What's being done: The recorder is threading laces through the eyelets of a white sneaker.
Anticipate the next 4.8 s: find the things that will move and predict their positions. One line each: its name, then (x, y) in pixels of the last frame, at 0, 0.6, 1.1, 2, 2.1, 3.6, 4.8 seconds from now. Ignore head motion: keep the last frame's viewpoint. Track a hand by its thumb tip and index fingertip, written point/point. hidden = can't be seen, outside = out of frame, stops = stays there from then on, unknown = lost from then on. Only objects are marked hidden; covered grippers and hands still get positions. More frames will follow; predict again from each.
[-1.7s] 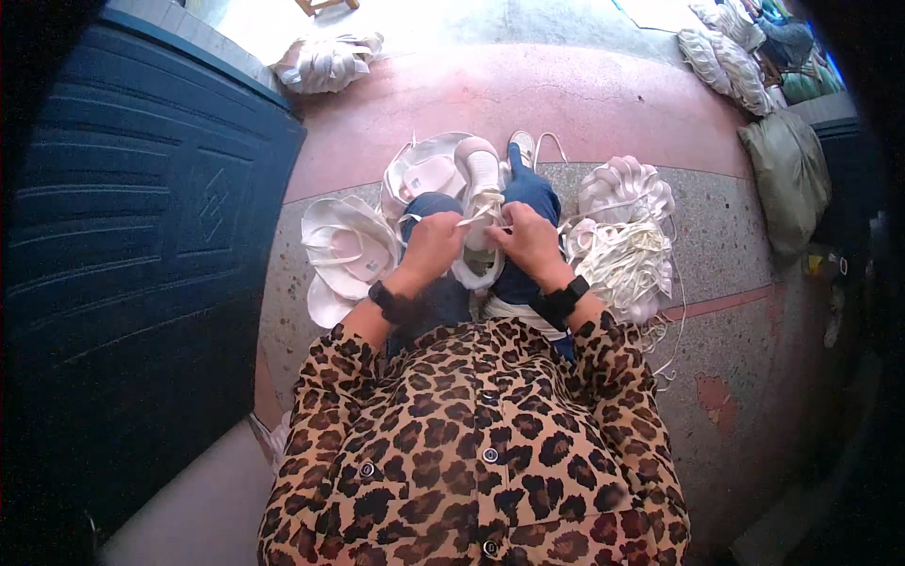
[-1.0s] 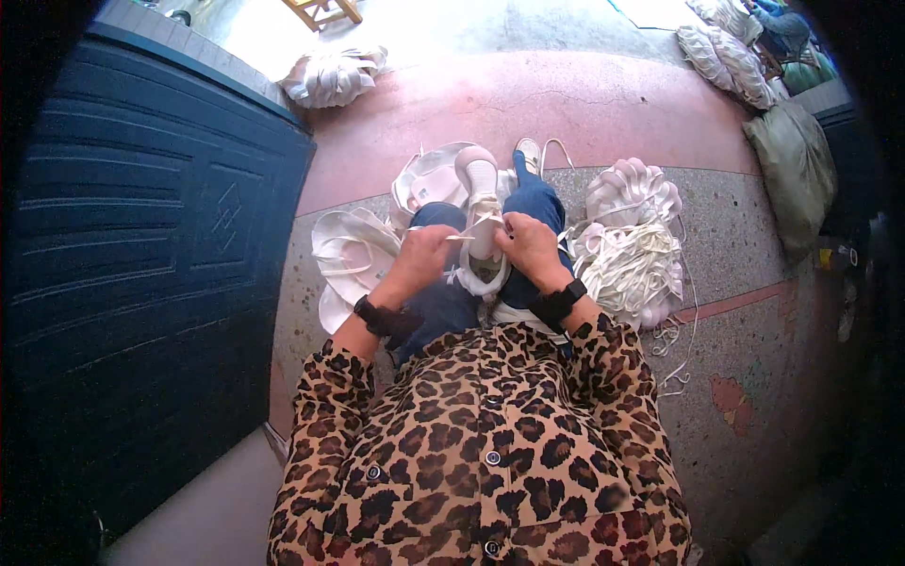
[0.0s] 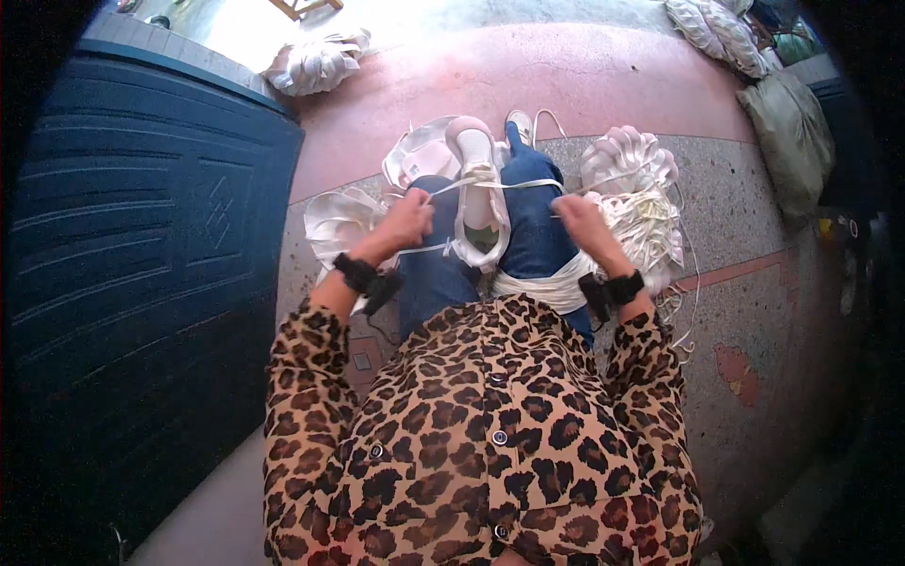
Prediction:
flat white shoelace: (481, 181) (476, 178) (478, 178) (480, 180) (481, 179) (517, 172) (647, 235)
left hand: (426, 206)/(426, 207) (453, 194)/(450, 200) (459, 191)/(454, 197) (470, 198)/(458, 198) (471, 201)/(458, 199) (500, 172)/(511, 150) (510, 184)/(508, 179)
right hand: (560, 205)/(559, 202) (505, 186)/(507, 189) (504, 187)/(508, 190) (501, 189)/(508, 194) (499, 190)/(507, 194) (493, 208)/(490, 190) unknown

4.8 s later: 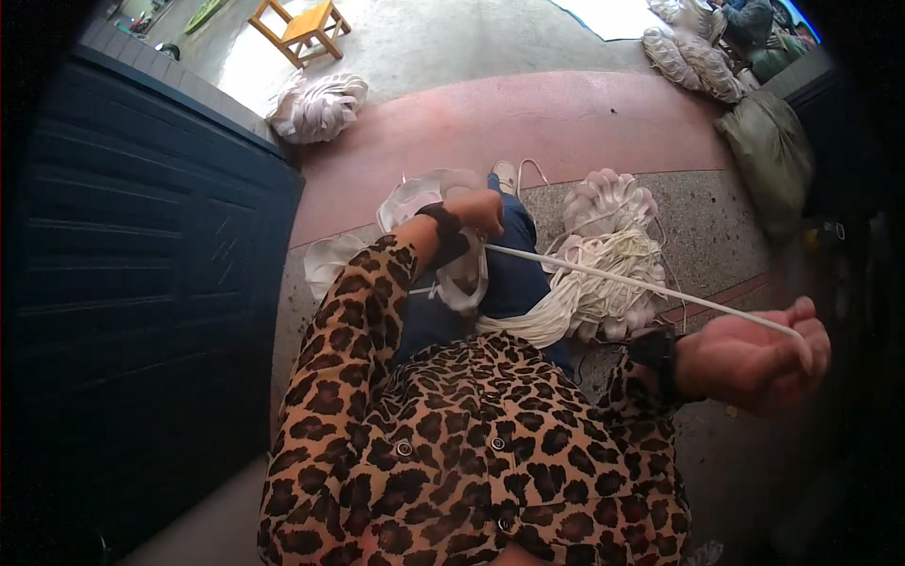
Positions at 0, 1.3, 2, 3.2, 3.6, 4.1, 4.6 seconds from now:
flat white shoelace: (594, 272) (471, 238) (448, 230) (582, 242) (583, 222) (581, 215) (553, 219)
left hand: (495, 233)/(493, 228) (433, 259)/(430, 256) (417, 231)/(422, 251) (476, 210)/(476, 212) (484, 223)/(483, 218) (476, 215)/(471, 211) (464, 244)/(470, 240)
right hand: (806, 354)/(801, 329) (473, 259)/(474, 256) (465, 253)/(464, 250) (774, 261)/(762, 242) (778, 225)/(777, 212) (765, 219)/(744, 187) (732, 202)/(715, 201)

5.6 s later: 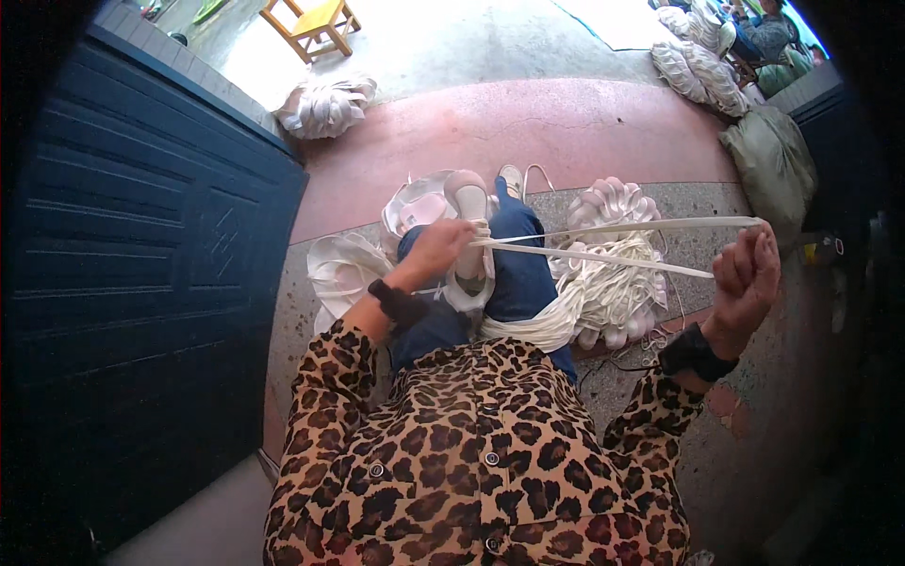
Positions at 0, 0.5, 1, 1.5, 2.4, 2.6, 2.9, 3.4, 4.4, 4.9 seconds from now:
flat white shoelace: (559, 236) (478, 242) (467, 240) (474, 239) (482, 243) (483, 242) (483, 242) (481, 241) (497, 242) (478, 249)
left hand: (470, 240)/(470, 234) (371, 199)/(383, 213) (328, 238)/(333, 233) (442, 253)/(443, 255) (468, 247)/(463, 245) (470, 244)/(465, 238) (475, 244)/(466, 230) (474, 246)/(469, 233) (489, 257)/(485, 251) (481, 297)/(477, 290)
right hand: (766, 237)/(753, 239) (561, 227)/(554, 219) (483, 267)/(475, 274) (486, 269)/(481, 278) (470, 281)/(476, 291) (470, 281)/(473, 289) (470, 282)/(474, 292) (495, 260)/(494, 252) (537, 232)/(539, 242) (499, 251)/(495, 240)

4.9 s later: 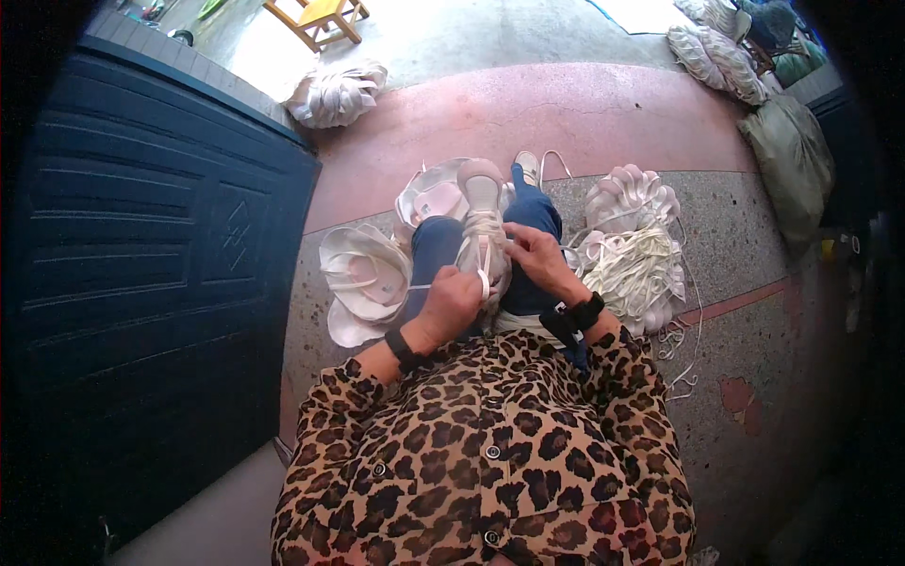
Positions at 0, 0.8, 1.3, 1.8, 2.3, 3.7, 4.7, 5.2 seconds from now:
left hand: (488, 294)/(485, 287) (485, 303)/(484, 298) (468, 281)/(476, 265) (469, 243)/(465, 222) (396, 230)/(397, 212) (462, 244)/(455, 258) (423, 231)/(420, 250) (420, 240)/(425, 251)
right hand: (507, 247)/(504, 235) (493, 236)/(491, 233) (493, 252)/(486, 245) (493, 251)/(488, 246) (534, 245)/(529, 242) (650, 300)/(660, 274) (528, 250)/(524, 240) (512, 256)/(508, 235)

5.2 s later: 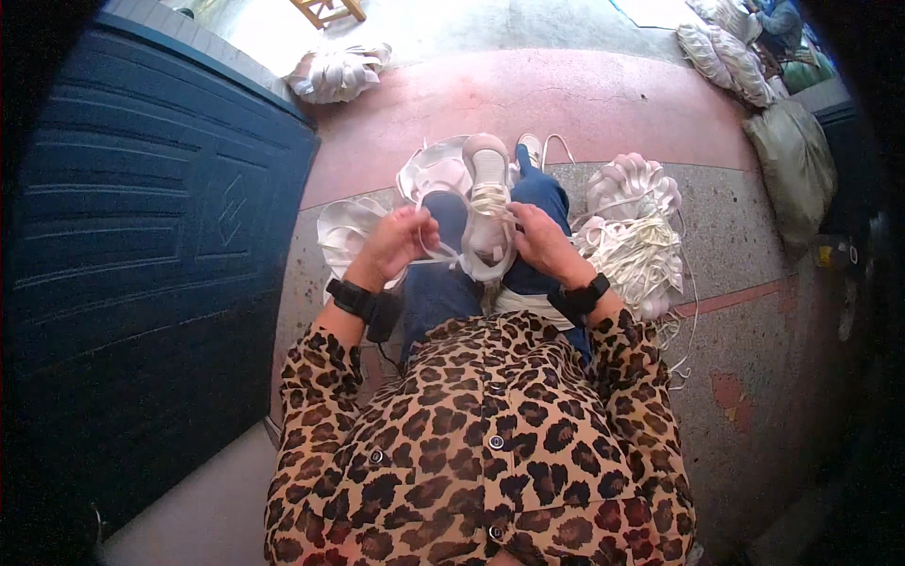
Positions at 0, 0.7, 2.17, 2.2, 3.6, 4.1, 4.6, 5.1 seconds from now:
left hand: (424, 211)/(429, 222) (429, 256)/(426, 248) (480, 231)/(472, 225) (479, 231)/(471, 226) (477, 230)/(477, 223) (464, 228)/(468, 211) (476, 236)/(481, 225) (472, 230)/(475, 221)
right hand: (518, 231)/(514, 209) (505, 223)/(511, 217) (491, 226)/(501, 228) (490, 227)/(501, 228) (504, 227)/(517, 231) (490, 232)/(498, 231) (507, 236)/(516, 236) (496, 227)/(505, 228)

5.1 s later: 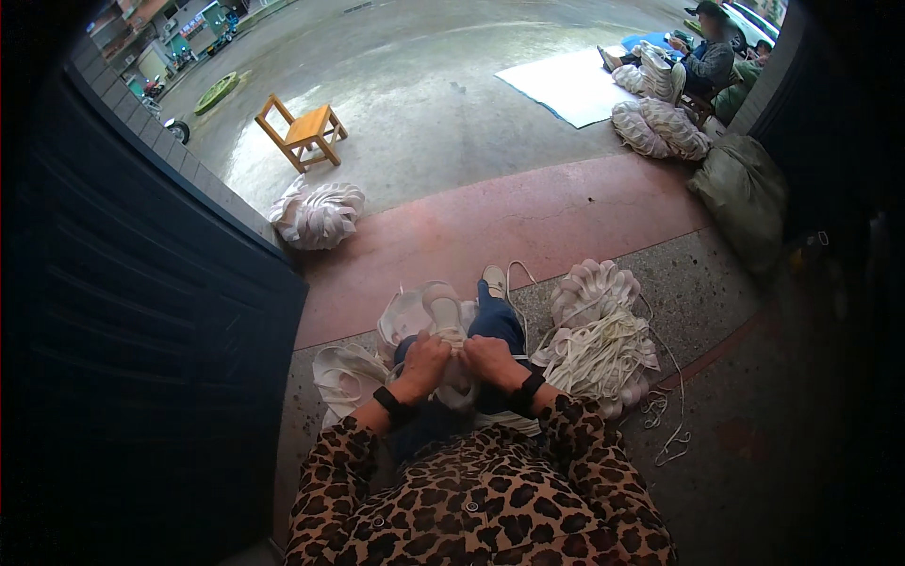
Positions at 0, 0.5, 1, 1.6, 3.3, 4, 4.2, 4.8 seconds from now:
left hand: (443, 361)/(445, 353) (447, 362)/(450, 354) (451, 353)/(438, 353) (450, 351)/(437, 349) (428, 377)/(426, 379) (432, 361)/(434, 362) stops
right hand: (463, 356)/(472, 356) (460, 360)/(470, 358) (461, 352)/(470, 354) (480, 350)/(484, 350) (494, 382)/(490, 378) (488, 362)/(489, 361) (484, 355)/(486, 356) (476, 351)/(485, 357)

